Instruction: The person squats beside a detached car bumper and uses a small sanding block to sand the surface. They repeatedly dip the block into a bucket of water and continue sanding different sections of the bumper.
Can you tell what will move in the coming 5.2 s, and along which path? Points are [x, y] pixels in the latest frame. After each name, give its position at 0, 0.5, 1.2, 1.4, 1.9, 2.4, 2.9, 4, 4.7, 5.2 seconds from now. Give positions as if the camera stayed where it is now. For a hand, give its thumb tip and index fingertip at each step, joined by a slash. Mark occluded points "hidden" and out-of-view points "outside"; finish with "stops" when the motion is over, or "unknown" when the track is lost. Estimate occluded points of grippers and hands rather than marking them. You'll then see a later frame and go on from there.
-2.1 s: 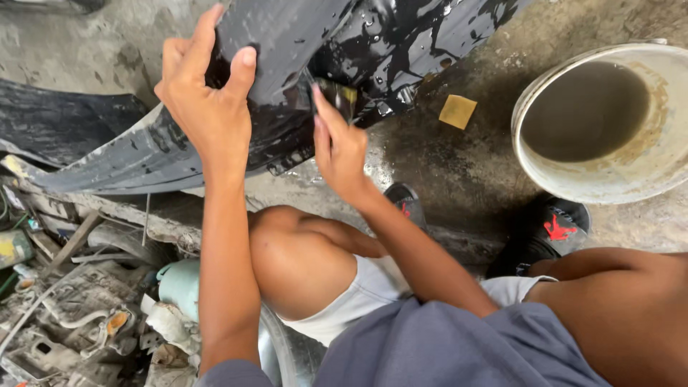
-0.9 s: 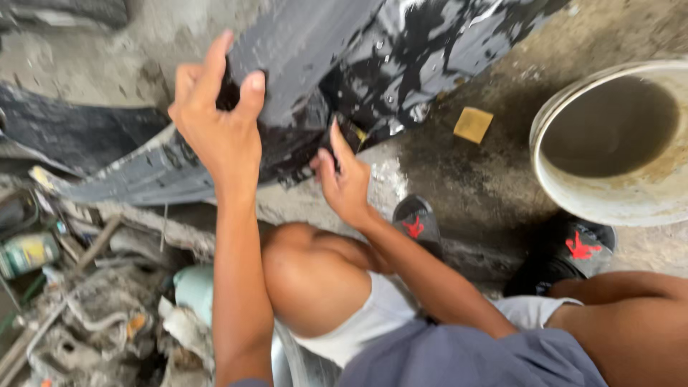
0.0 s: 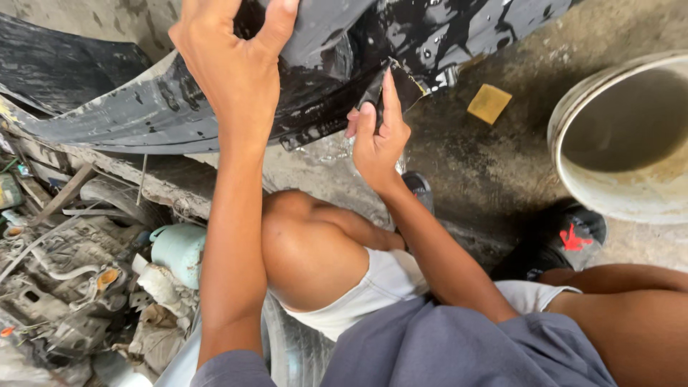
black and yellow sanding pad: [398, 88] [393, 56] [356, 84] [361, 82] [361, 31] [363, 37] [383, 55] [359, 27] [392, 38] [351, 53]
dark gray car bumper: [306, 48] [306, 40] [294, 39] [295, 39] [295, 37] [302, 36] [303, 38] [293, 41] [298, 42] [298, 38]
left hand: outside outside outside outside [275, 6]/outside [278, 5]/outside [283, 6]/outside [274, 2]/outside [270, 6]/outside [283, 2]/outside
right hand: [356, 102]/[373, 63] [356, 92]/[369, 60] [333, 110]/[339, 75] [335, 100]/[342, 65] [347, 75]/[334, 29] [359, 78]/[342, 29] [387, 110]/[366, 64] [358, 73]/[346, 37] [385, 74]/[396, 68] [351, 66]/[350, 32]

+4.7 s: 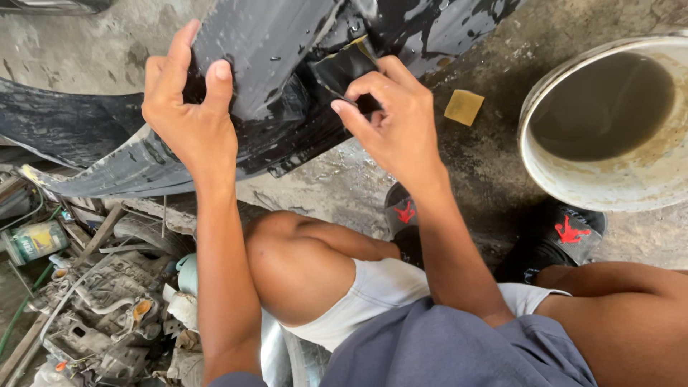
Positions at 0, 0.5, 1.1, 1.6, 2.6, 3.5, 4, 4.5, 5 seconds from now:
black and yellow sanding pad: [344, 69] [311, 86] [321, 86] hidden hidden [312, 75] [327, 110] [329, 68] [608, 111]
dark gray car bumper: [263, 84] [261, 82] [269, 81] [268, 88] [266, 81] [266, 91] [271, 83] [272, 86] [275, 74]
left hand: [231, 59]/[194, 33] [240, 55]/[199, 27] [257, 56]/[209, 30] [247, 45]/[221, 60] [242, 44]/[198, 26] [249, 40]/[211, 43] [252, 52]/[207, 28] [254, 43]/[218, 48] [249, 48]/[220, 44]
right hand: [344, 100]/[352, 94] [315, 97]/[305, 69] [327, 80]/[306, 60] [324, 81]/[309, 65] [327, 88]/[310, 70] [328, 85]/[310, 72] [332, 91]/[320, 75] [333, 80]/[323, 68] [596, 101]/[600, 71]

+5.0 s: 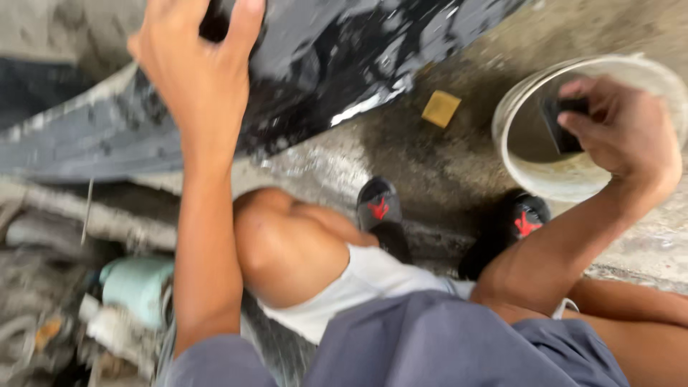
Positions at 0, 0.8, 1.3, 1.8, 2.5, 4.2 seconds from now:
black and yellow sanding pad: [563, 120] [562, 129] [334, 56] [331, 70] [359, 50] [442, 36]
dark gray car bumper: [279, 45] [289, 52] [274, 48] [278, 54] [319, 37] [306, 36]
left hand: [255, 11]/[221, 2] [261, 20]/[233, 17] [260, 4]/[231, 2] [268, 3]/outside outside outside
right hand: [554, 111]/[558, 86] [554, 120]/[559, 102] [325, 51]/[322, 32] [330, 63]/[328, 48] [350, 43]/[339, 16] [455, 47]/[483, 13]

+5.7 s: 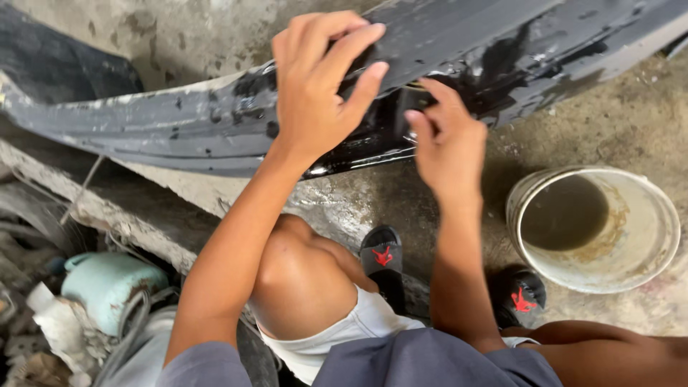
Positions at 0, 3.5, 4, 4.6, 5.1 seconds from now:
black and yellow sanding pad: [415, 103] [381, 116] [378, 114] [402, 111] hidden
left hand: [381, 67]/[375, 30] [374, 50]/[348, 8] unknown
right hand: [418, 114]/[428, 94] [369, 133]/[401, 102] [368, 126]/[382, 107] [388, 122]/[400, 104] [392, 107]/[397, 91]

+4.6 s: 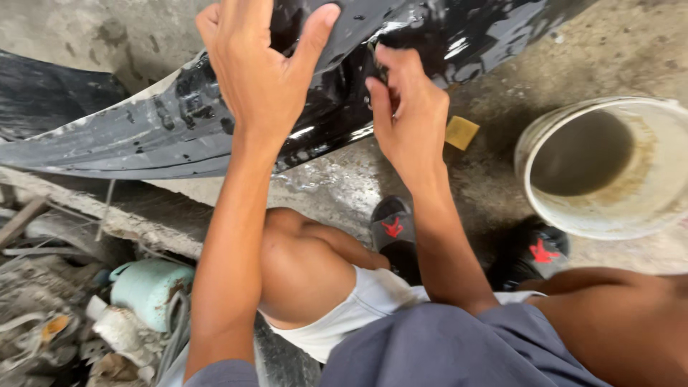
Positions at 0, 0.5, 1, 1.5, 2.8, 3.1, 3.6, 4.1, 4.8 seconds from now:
black and yellow sanding pad: [380, 69] hidden hidden hidden hidden hidden [626, 126] hidden hidden
dark gray car bumper: [323, 67] [329, 57] [341, 51] [347, 51] [339, 39] [330, 43] [339, 43] [340, 45] [347, 41]
left hand: [334, 8]/outside [373, 25]/outside [404, 22]/outside [414, 24]/outside [402, 24]/outside [401, 8]/outside [407, 3]/outside [409, 9]/outside outside
right hand: [367, 85]/[375, 61] [371, 66]/[370, 46] [391, 58]/[387, 45] [397, 45]/[392, 32] [389, 35]/[381, 21] [391, 22]/[380, 7] [611, 122]/[615, 101] [571, 129]/[576, 107] [402, 18]/[409, 19]

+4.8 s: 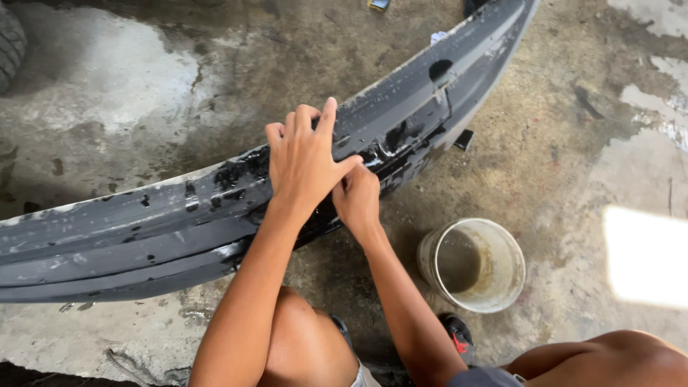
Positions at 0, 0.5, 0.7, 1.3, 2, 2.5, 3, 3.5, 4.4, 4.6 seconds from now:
black and yellow sanding pad: hidden hidden hidden hidden hidden hidden hidden [308, 203] [328, 196] [331, 192]
dark gray car bumper: [310, 181] [311, 182] [305, 183] [302, 183] [293, 182] [288, 180] [281, 179] [282, 180] [301, 179] [305, 176]
left hand: [359, 163]/[330, 101] [360, 162]/[332, 102] [359, 166]/[329, 104] [352, 169]/[325, 107] [344, 168]/[315, 107] [330, 168]/[302, 106] [323, 166]/[293, 104] [325, 168]/[295, 108] [349, 167]/[318, 106] [356, 161]/[325, 101]
right hand: [337, 174]/[342, 174] [336, 174]/[336, 162] [336, 172]/[333, 164] [330, 169]/[327, 155] [325, 181]/[324, 182] [315, 185]/[314, 181] [311, 192]/[312, 173] [305, 205]/[317, 187] [324, 197]/[333, 185] [326, 202]/[335, 191]

